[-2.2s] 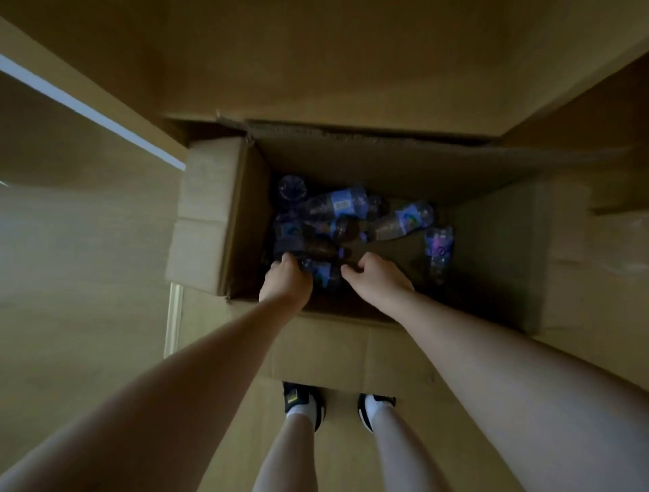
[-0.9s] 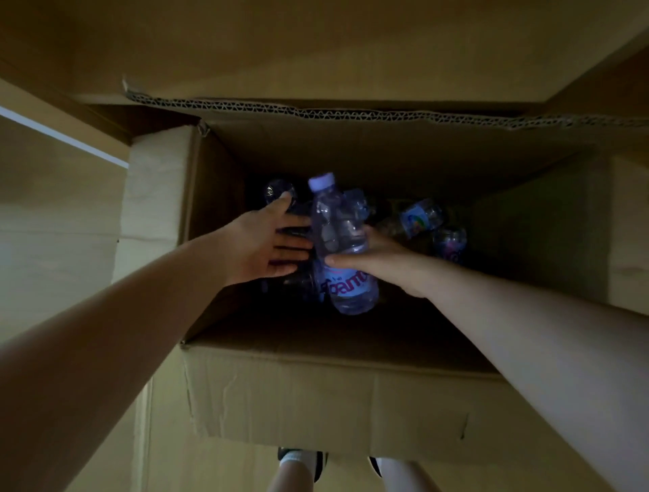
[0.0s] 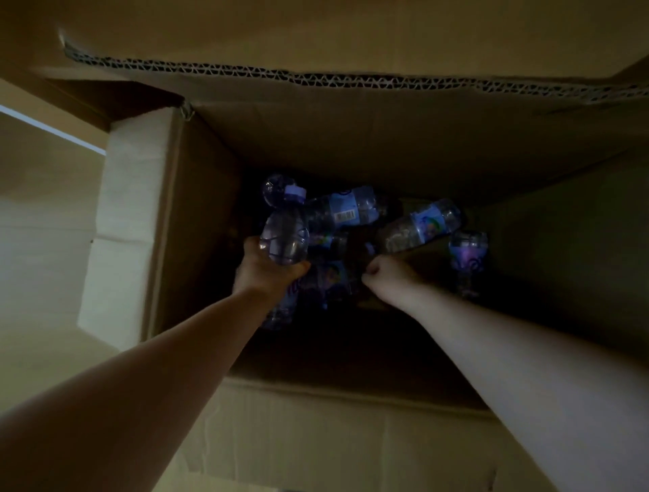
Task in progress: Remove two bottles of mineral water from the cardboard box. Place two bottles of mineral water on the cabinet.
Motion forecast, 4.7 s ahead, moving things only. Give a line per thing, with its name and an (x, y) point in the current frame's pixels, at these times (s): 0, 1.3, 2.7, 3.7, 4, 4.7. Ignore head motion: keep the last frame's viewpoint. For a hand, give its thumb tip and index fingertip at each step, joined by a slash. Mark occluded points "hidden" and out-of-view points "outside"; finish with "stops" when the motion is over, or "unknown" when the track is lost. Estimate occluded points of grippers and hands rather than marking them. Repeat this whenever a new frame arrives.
clear water bottle with purple cap: (330, 279) (377, 270) hidden hidden hidden hidden
left hand: (309, 259)/(270, 238) (322, 238)/(274, 216) unknown

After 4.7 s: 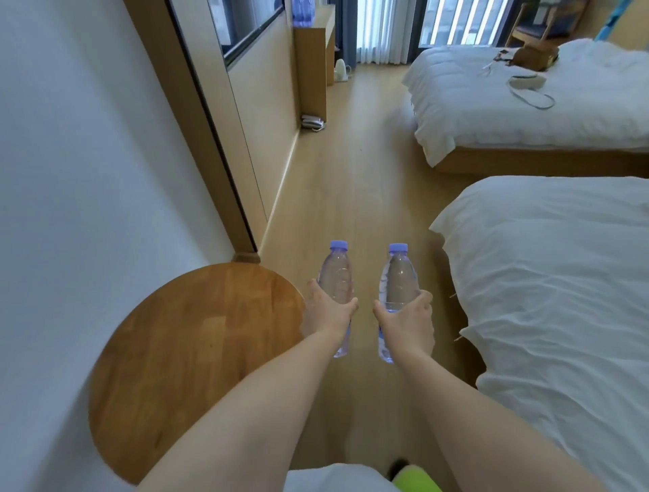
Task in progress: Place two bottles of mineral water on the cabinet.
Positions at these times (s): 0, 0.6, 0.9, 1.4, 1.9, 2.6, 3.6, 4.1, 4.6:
clear water bottle with purple cap: (336, 297) (370, 175) (358, 140) (344, 92) (354, 66) (353, 41) (351, 17) (339, 6) (332, 5)
clear water bottle with purple cap: (398, 301) (407, 167) (391, 135) (369, 88) (378, 62) (372, 33) (363, 14) (352, 1) (342, 2)
left hand: (355, 295)/(318, 282) (383, 173)/(357, 174) (369, 139)/(347, 141) (354, 92)/(336, 93) (361, 65)/(346, 67) (359, 41)/(347, 42) (355, 17)/(346, 18) (343, 6)/(334, 7) (335, 2)/(328, 8)
right hand: (376, 299)/(415, 294) (394, 172)/(415, 167) (381, 138)/(399, 136) (361, 90)/(376, 91) (371, 65)/(383, 66) (367, 35)/(376, 37) (359, 16)/(365, 16) (349, 5)/(355, 4) (338, 3)/(343, 4)

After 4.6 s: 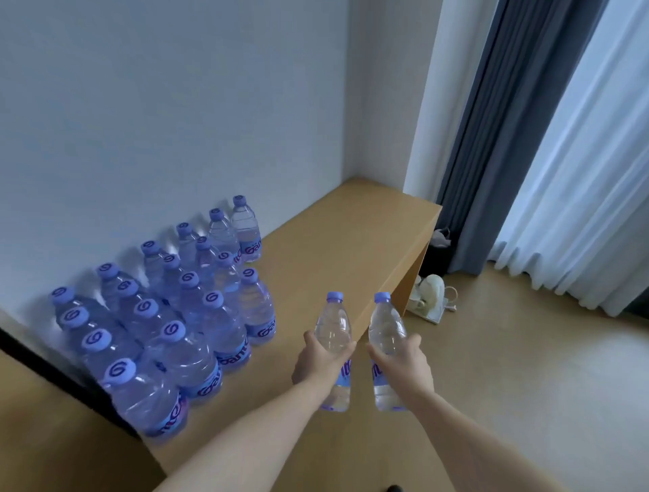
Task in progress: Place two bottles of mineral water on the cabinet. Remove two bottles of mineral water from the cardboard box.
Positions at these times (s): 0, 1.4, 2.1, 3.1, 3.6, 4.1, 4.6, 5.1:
clear water bottle with purple cap: (334, 350) (298, 246) (268, 249) (243, 253) (244, 252) (244, 252) hidden hidden
clear water bottle with purple cap: (387, 350) (313, 236) (286, 232) (264, 238) (265, 237) (265, 237) hidden hidden
left hand: (354, 340)/(320, 339) (304, 253)/(288, 241) (276, 251)/(247, 248) (253, 262)/(245, 272) (294, 290)/(296, 284) (284, 415)/(297, 412) outside unknown
right hand: (369, 343)/(398, 349) (316, 245)/(304, 232) (291, 243)/(279, 228) (271, 251)/(272, 245) (290, 259)/(290, 264) (293, 349)/(295, 349) outside unknown

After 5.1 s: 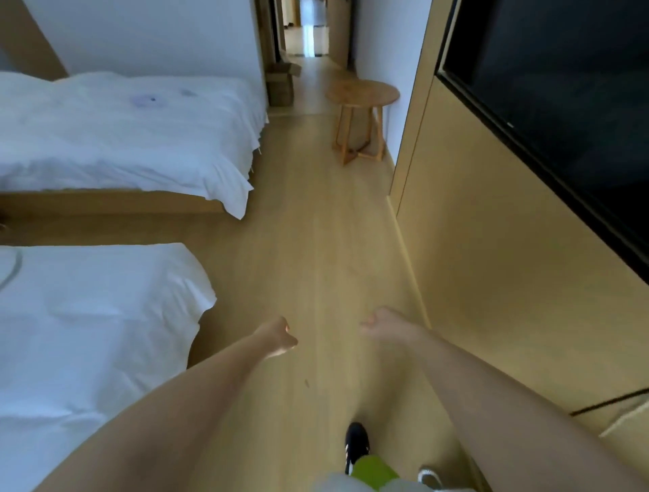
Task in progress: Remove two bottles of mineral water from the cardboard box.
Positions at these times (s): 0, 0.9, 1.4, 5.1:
left hand: (292, 338)/(284, 325) (279, 161)/(279, 162) (295, 120)/(295, 126) (292, 30)/(291, 33)
right hand: (357, 325)/(372, 327) (329, 147)/(334, 153) (322, 112)/(328, 118) (304, 29)/(308, 31)

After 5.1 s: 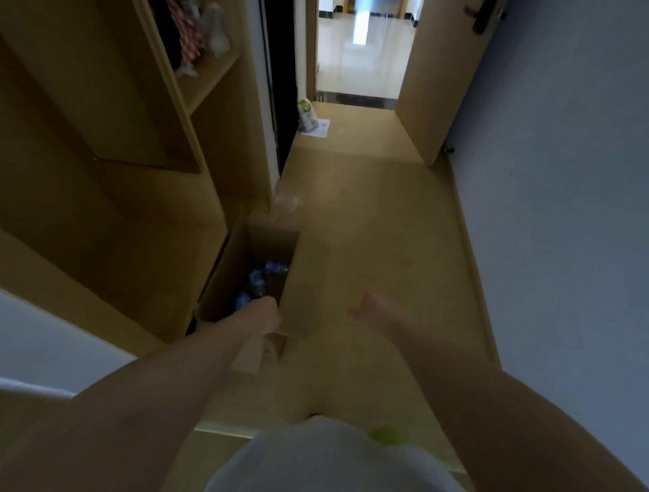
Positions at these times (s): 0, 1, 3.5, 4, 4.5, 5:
clear water bottle with purple cap: hidden hidden (256, 317) (264, 313) (266, 332) (264, 333)
left hand: (276, 314)/(273, 313) (250, 260)/(255, 255) (249, 309)/(261, 315) (254, 305)/(262, 317) (258, 325)/(266, 340) (256, 326)/(257, 343)
right hand: (342, 310)/(358, 317) (289, 207)/(299, 200) (268, 312)/(259, 309) (262, 304)/(266, 305) (258, 317)/(246, 315) (260, 312)/(247, 311)

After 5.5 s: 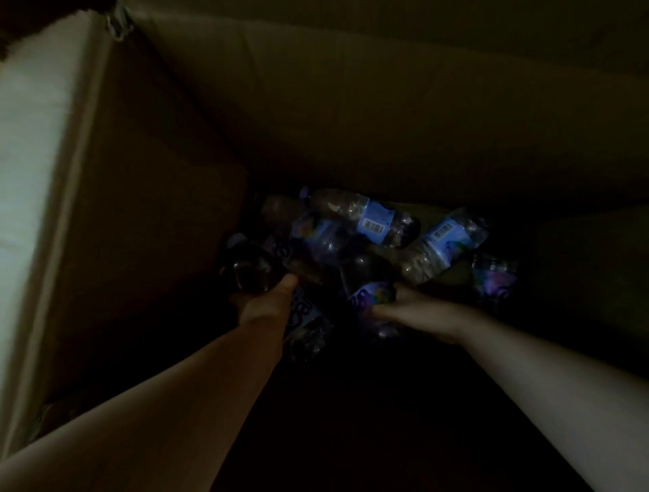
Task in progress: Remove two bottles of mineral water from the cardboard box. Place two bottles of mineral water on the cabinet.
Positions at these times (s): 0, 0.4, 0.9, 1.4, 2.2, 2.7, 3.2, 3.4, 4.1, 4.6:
clear water bottle with purple cap: (276, 296) (295, 316) (157, 339) hidden hidden hidden hidden hidden hidden hidden
clear water bottle with pink-patterned label: (368, 289) (473, 381) hidden hidden hidden hidden hidden hidden hidden hidden
left hand: (293, 267)/(263, 284) (312, 270)/(318, 295) unknown
right hand: (365, 315)/(365, 301) (404, 321)/(381, 326) unknown

